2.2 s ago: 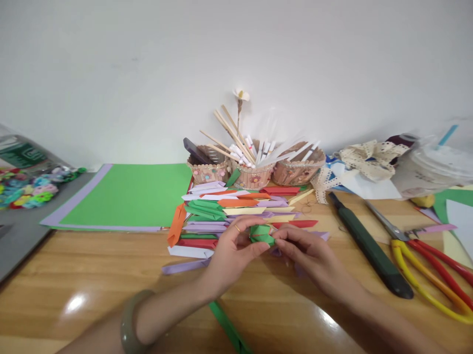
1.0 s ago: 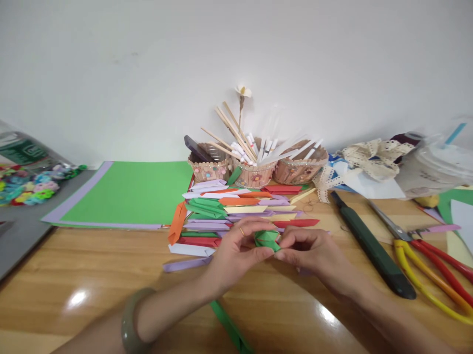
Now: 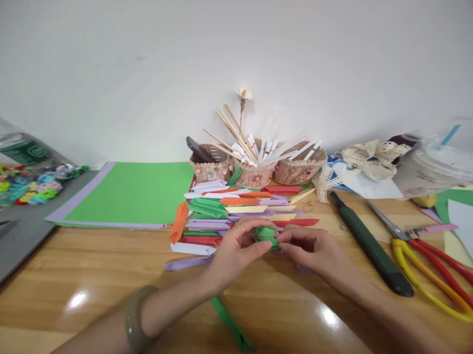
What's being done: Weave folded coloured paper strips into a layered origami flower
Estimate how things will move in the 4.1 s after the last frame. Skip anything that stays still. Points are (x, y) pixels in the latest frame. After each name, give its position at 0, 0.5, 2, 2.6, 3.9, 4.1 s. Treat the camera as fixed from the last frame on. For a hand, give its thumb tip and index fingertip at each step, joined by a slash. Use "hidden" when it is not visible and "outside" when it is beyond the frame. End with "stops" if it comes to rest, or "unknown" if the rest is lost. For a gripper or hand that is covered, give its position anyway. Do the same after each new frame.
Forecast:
right hand: (277, 244)/(273, 250) (278, 246)/(274, 253) (278, 239)/(271, 244) (274, 236)/(269, 245) (268, 251)/(280, 258) (273, 244)/(273, 250)

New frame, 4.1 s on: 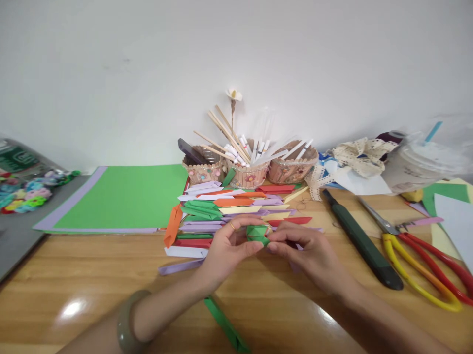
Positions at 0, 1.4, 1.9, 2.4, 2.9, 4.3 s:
green layered origami flower: (258, 235) (263, 259) (263, 259) (260, 243) (262, 234) (257, 227)
left hand: (265, 245)/(263, 226) (266, 242)/(276, 236) (264, 238)/(275, 251) (249, 227)/(270, 219) (250, 225)/(266, 215) (262, 242)/(256, 212)
right hand: (265, 243)/(266, 249) (267, 251)/(268, 259) (267, 248)/(266, 255) (281, 231)/(280, 243) (274, 242)/(268, 234) (269, 241)/(269, 245)

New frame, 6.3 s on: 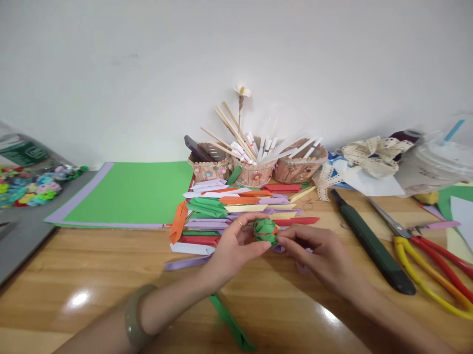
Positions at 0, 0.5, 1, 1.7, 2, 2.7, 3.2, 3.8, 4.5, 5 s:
left hand: (273, 245)/(268, 220) (274, 247)/(270, 220) (275, 247)/(269, 220) (274, 250)/(268, 222) (278, 255)/(273, 226) (278, 256)/(273, 226) (275, 249)/(269, 222) (275, 252)/(271, 224) (268, 236)/(263, 217) (273, 244)/(269, 221)
right hand: (278, 238)/(278, 252) (283, 241)/(279, 252) (287, 241)/(276, 246) (279, 246)/(275, 253) (277, 252)/(282, 262) (274, 253)/(283, 261) (276, 246)/(274, 256) (272, 248)/(278, 254) (283, 242)/(273, 231) (281, 241)/(279, 241)

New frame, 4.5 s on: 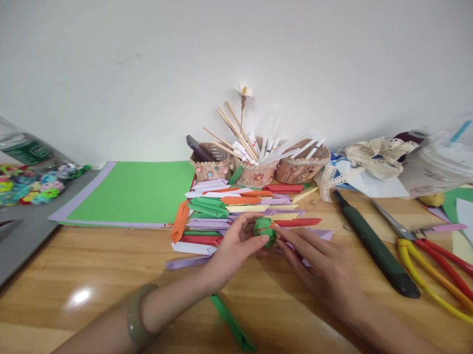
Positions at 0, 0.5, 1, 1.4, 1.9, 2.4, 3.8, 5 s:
green layered origami flower: (265, 232) (269, 235) (267, 233) (264, 230) (265, 232) (265, 233) (272, 234) (281, 239)
left hand: (270, 236)/(265, 218) (275, 245)/(271, 222) (275, 245)/(268, 222) (273, 241)/(265, 219) (274, 245)/(268, 217) (274, 245)/(266, 217) (267, 230)/(270, 222) (200, 144)/(195, 133)
right hand: (284, 243)/(275, 232) (283, 242)/(281, 242) stops

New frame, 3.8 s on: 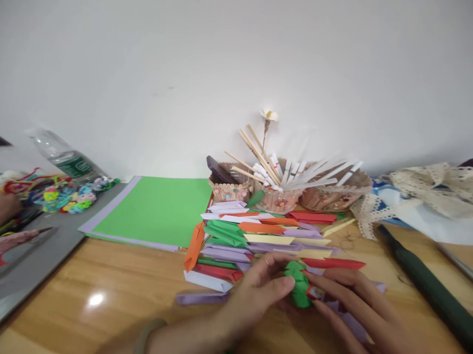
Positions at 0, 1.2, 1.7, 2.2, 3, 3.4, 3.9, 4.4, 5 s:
green layered origami flower: (302, 284) (312, 291) (310, 290) (309, 290) (309, 290) (318, 288) (324, 288) (311, 265) (312, 267)
black smartphone: (220, 171) (221, 170) (219, 168) (211, 165) (217, 172) stops
left hand: (296, 280)/(297, 265) (220, 167)/(215, 154) (194, 138)/(189, 139) (206, 158)/(200, 138) (206, 161)/(212, 137) (228, 190)/(229, 195) (302, 251)/(333, 262) (307, 268)/(310, 238) (319, 283)/(315, 245)

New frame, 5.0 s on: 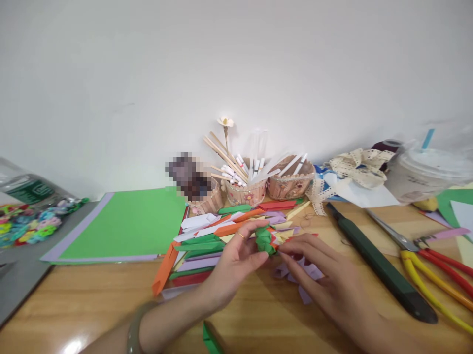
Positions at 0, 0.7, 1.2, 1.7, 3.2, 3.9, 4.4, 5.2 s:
right hand: (288, 254)/(278, 251) (278, 252)/(275, 255) unknown

